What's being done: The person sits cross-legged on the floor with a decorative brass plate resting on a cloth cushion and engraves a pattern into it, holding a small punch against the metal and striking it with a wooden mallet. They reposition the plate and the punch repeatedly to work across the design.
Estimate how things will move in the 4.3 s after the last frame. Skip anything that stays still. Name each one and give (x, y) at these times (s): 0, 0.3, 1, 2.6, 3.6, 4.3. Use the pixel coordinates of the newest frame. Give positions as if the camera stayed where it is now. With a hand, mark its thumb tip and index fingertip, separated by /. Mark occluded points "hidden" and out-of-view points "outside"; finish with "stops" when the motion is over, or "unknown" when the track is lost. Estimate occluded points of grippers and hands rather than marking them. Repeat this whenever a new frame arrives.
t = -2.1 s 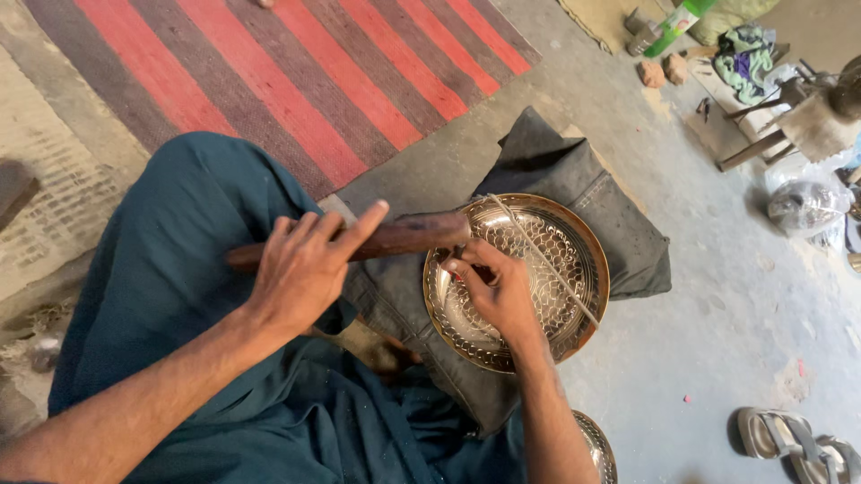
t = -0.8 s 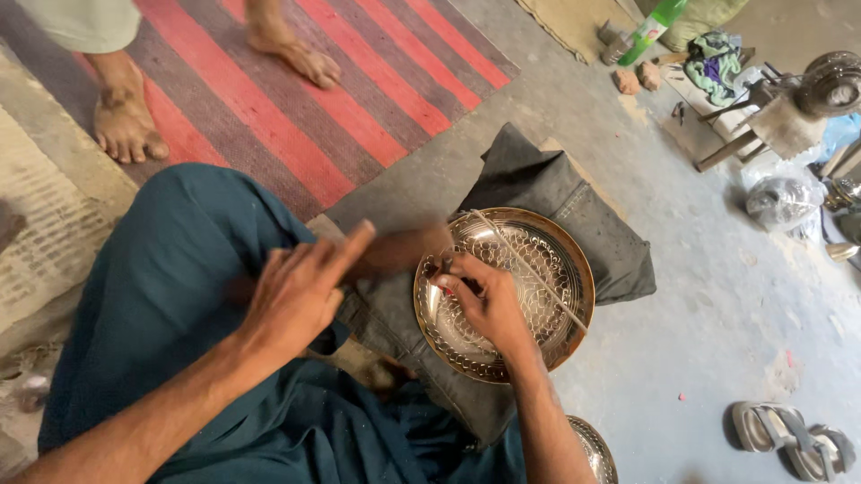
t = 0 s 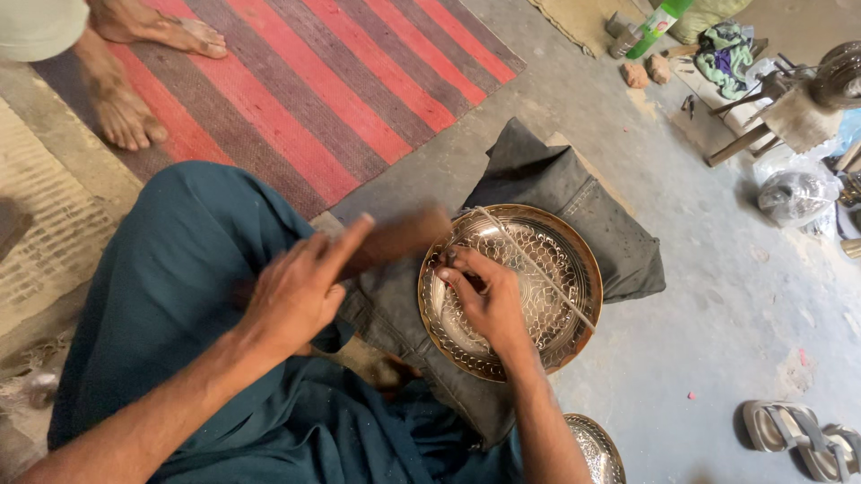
wooden mallet: (344, 257) (330, 265) (299, 274) hidden (338, 370) (338, 370)
small metal punch: (448, 259) (444, 263) (596, 292) hidden hidden hidden
engraved brass plate: (510, 292) (510, 292) (510, 292) (510, 292) (502, 289) (493, 298)
left hand: (336, 283)/(363, 219) (324, 284)/(359, 227) (278, 322)/(291, 245) (321, 305)/(324, 292) (434, 238)/(442, 226) (424, 311)/(426, 213)
right hand: (443, 273)/(445, 254) (439, 275)/(441, 262) (590, 292)/(599, 282) (534, 354)/(540, 344) (563, 350)/(556, 339) (499, 372)/(507, 363)

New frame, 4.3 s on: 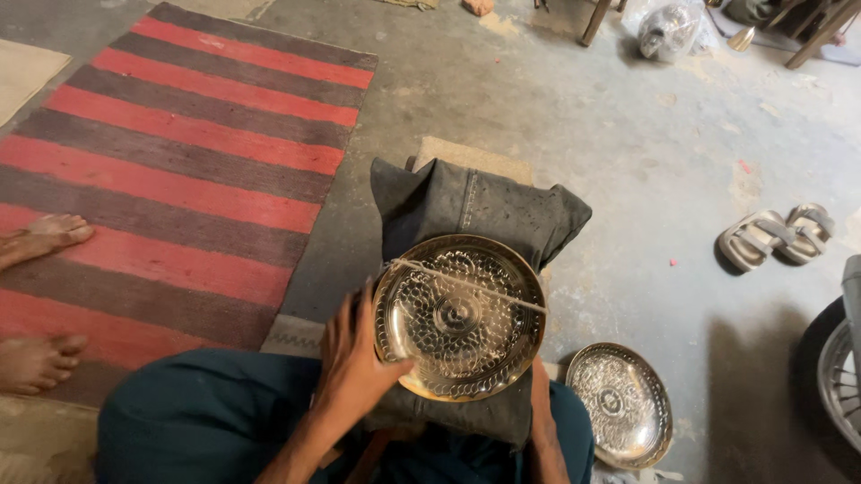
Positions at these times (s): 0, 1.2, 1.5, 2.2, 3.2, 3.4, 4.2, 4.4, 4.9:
wooden mallet: (367, 461) (367, 461) (367, 461) (367, 461) (367, 461) (367, 461) (360, 478) outside outside
left hand: (411, 359)/(361, 276) (490, 473)/(510, 431) (495, 469)/(520, 430) (539, 434)/(553, 379) (270, 351)/(250, 338) (316, 366)/(309, 345) outside/(352, 456) outside/(340, 465) outside
right hand: (508, 353)/(511, 339) (486, 374)/(489, 365) (478, 382)/(485, 364) (485, 383)/(491, 365) (496, 354)/(499, 335) (515, 332)/(517, 316) (469, 319)/(473, 310) (464, 325)/(466, 312) (465, 329)/(460, 307)

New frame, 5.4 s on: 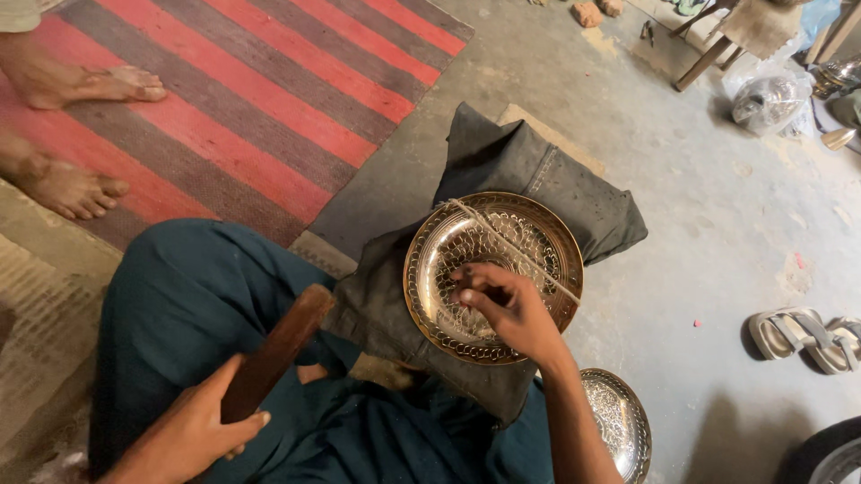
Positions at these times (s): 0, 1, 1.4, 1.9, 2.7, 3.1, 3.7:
wooden mallet: (272, 360) (323, 362) (342, 377) (339, 372) (335, 343) (348, 319) (359, 308)
small metal punch: (467, 282) (437, 278) (476, 278) (485, 271) (426, 279) stops
left hand: (268, 421)/(248, 365) (322, 408)/(312, 343) (328, 430)/(315, 362) (323, 425)/(307, 366) (332, 399)/(323, 335) (334, 374)/(323, 305) (329, 357)/(332, 284)
right hand: (464, 298)/(457, 275) (437, 291)/(431, 269) (471, 292)/(468, 270) (476, 287)/(474, 265) (433, 295)/(427, 271) (429, 295)/(423, 278) (428, 295)/(422, 277)

